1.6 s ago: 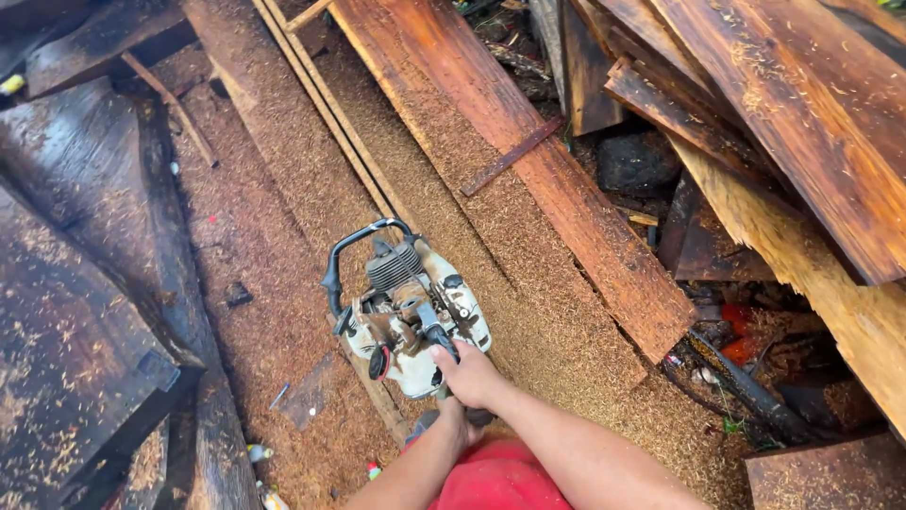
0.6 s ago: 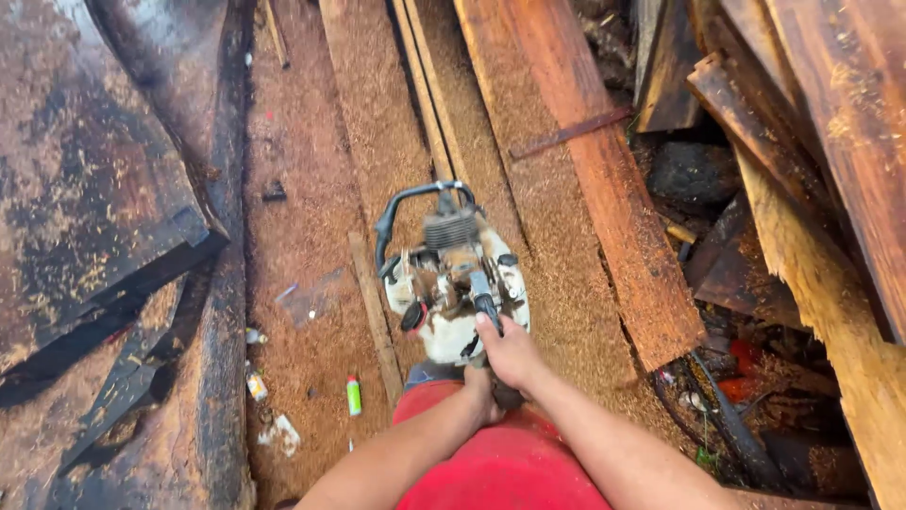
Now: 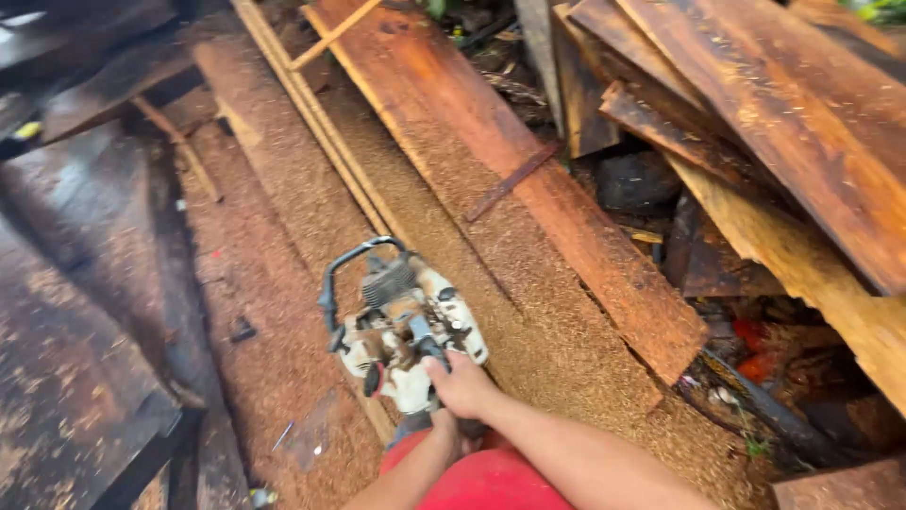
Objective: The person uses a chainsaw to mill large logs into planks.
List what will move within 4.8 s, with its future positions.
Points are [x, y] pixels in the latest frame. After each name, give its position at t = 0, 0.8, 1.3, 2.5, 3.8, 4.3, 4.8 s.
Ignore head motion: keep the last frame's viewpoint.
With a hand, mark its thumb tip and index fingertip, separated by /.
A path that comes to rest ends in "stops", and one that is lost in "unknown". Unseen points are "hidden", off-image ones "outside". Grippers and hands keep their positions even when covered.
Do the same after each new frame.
white chainsaw with black handle: [403, 324] [378, 203] [398, 223] [388, 251] [390, 256] [388, 271] [396, 269]
left hand: [473, 378]/[495, 385] [421, 275]/[440, 282] [375, 264]/[395, 266] [427, 311]/[444, 314] [428, 322]/[446, 332] [445, 341]/[466, 342] [452, 337]/[469, 342]
right hand: [428, 357]/[437, 361] [390, 230]/[399, 240] [413, 250]/[420, 259] [400, 275]/[410, 284] [401, 285]/[412, 297] [410, 307]/[418, 316] [416, 305]/[422, 310]

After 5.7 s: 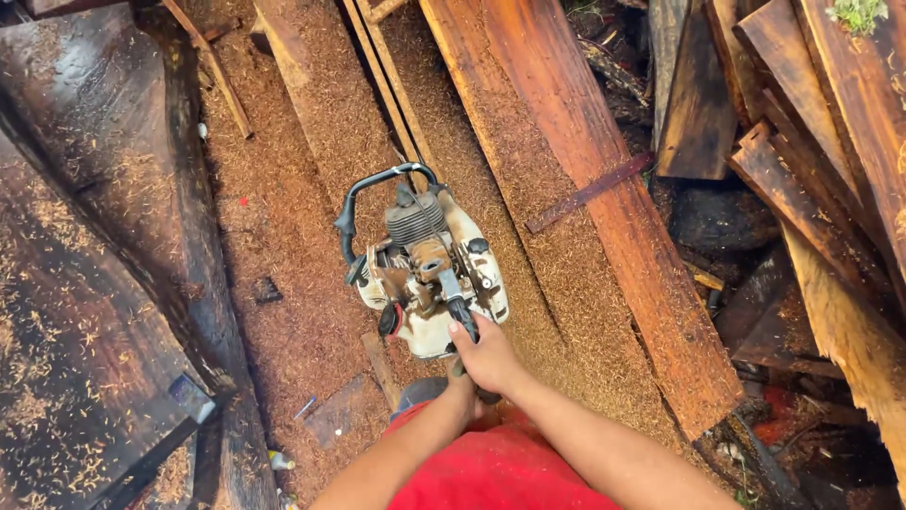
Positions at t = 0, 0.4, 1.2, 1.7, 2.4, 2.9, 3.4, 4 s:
white chainsaw with black handle: [428, 261] [414, 207] [405, 199] [409, 213] [416, 229] [422, 239] [428, 254] [419, 286]
left hand: [471, 340]/[489, 347] [457, 302]/[478, 312] [400, 330]/[421, 339] [396, 342]/[418, 350] [433, 323]/[456, 328] [450, 319]/[476, 326] [449, 330]/[474, 336] [459, 351]/[486, 356]
right hand: [452, 325]/[456, 324] [434, 264]/[439, 266] [424, 250]/[433, 249] [427, 266]/[435, 266] [439, 275]/[440, 284] [436, 290]/[437, 300] [440, 302]/[441, 314] [445, 346]/[450, 342]

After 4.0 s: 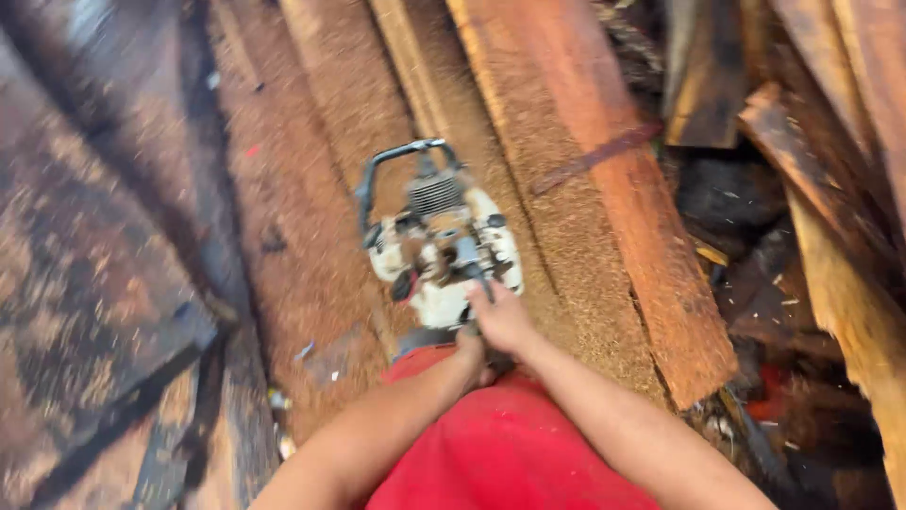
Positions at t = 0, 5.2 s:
white chainsaw with black handle: [444, 235] [488, 225]
right hand: [471, 289]/[474, 290] [548, 268]/[557, 279]

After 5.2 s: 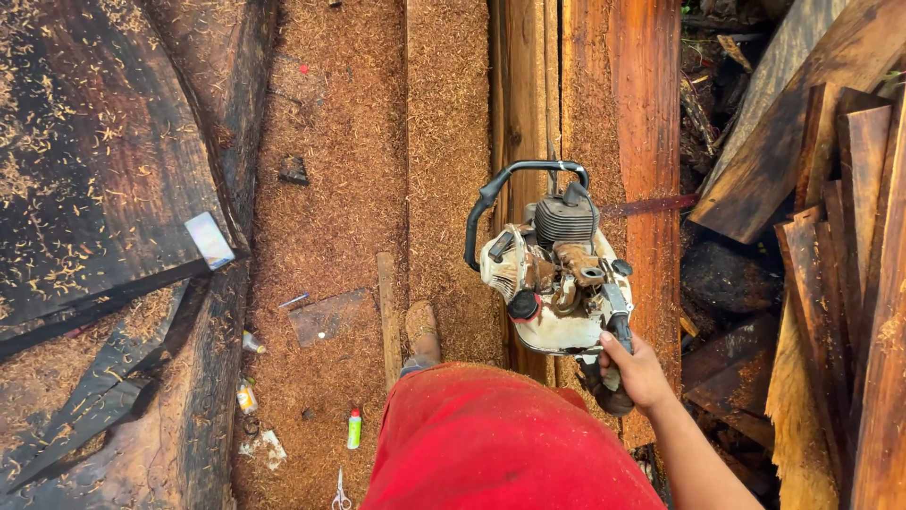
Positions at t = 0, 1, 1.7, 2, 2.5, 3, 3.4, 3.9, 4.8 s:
white chainsaw with black handle: [558, 269] [501, 262] [514, 250] [519, 217] [523, 155] [527, 124] [521, 123] [533, 115] [533, 116]
right hand: [604, 335]/[606, 347] [549, 340]/[532, 344] [548, 313]/[531, 313] [548, 272]/[536, 276] [547, 198]/[532, 212] [547, 168]/[535, 178] [545, 163]/[538, 171] [550, 146]/[536, 164] [547, 150]/[533, 171]

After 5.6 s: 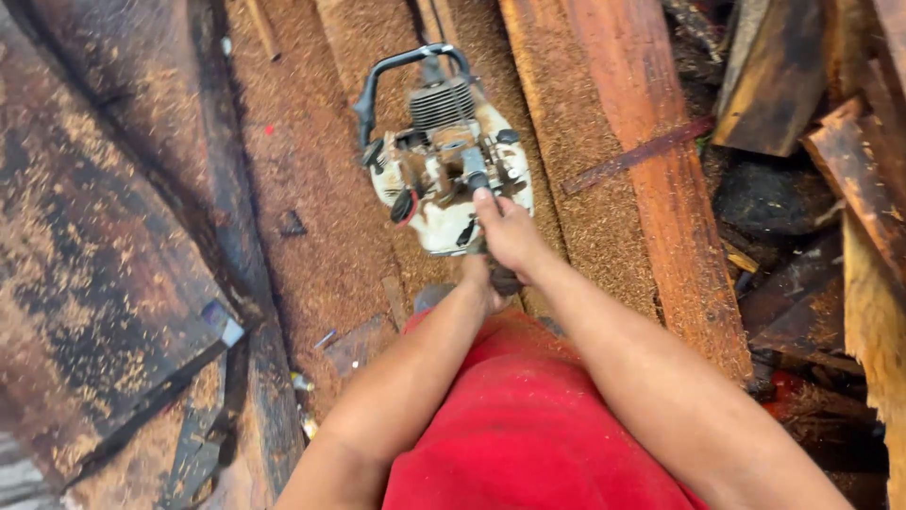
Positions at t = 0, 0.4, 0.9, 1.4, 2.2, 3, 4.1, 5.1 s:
white chainsaw with black handle: [449, 153] [453, 176] [454, 194] [463, 207] [417, 70] [423, 48] [415, 13] [432, 38]
left hand: [482, 228]/[508, 236] [485, 252]/[511, 258] [484, 268]/[508, 270] [491, 268]/[506, 285] [455, 171]/[470, 186] [451, 145]/[473, 156] [447, 116]/[466, 130] [457, 135]/[479, 146]
right hand: [480, 193]/[476, 215] [481, 222]/[481, 241] [480, 242]/[481, 263] [487, 237]/[488, 251] [432, 104]/[435, 122] [439, 94]/[441, 116] [429, 51]/[433, 71] [447, 73]/[450, 98]

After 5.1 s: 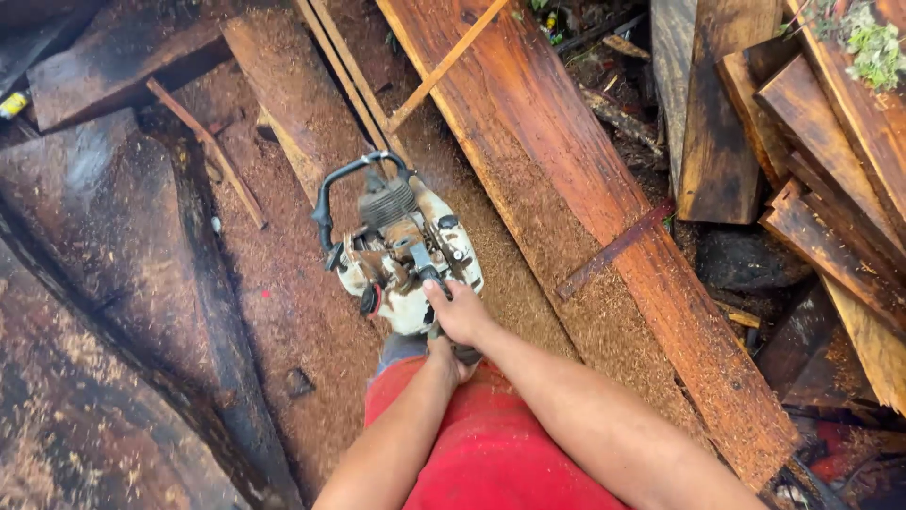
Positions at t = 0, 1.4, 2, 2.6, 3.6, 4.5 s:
white chainsaw with black handle: [402, 244] [365, 183] [355, 130] [353, 138] [356, 149] [362, 161]
left hand: [441, 309]/[464, 313] [418, 270]/[441, 273] [395, 227]/[421, 229] [395, 221]/[416, 227] [394, 228]/[421, 235] [398, 232]/[429, 239]
right hand: [426, 285]/[431, 296] [380, 221]/[390, 232] [376, 179]/[386, 187] [369, 182]/[379, 190] [368, 192]/[379, 203] [376, 198]/[384, 211]

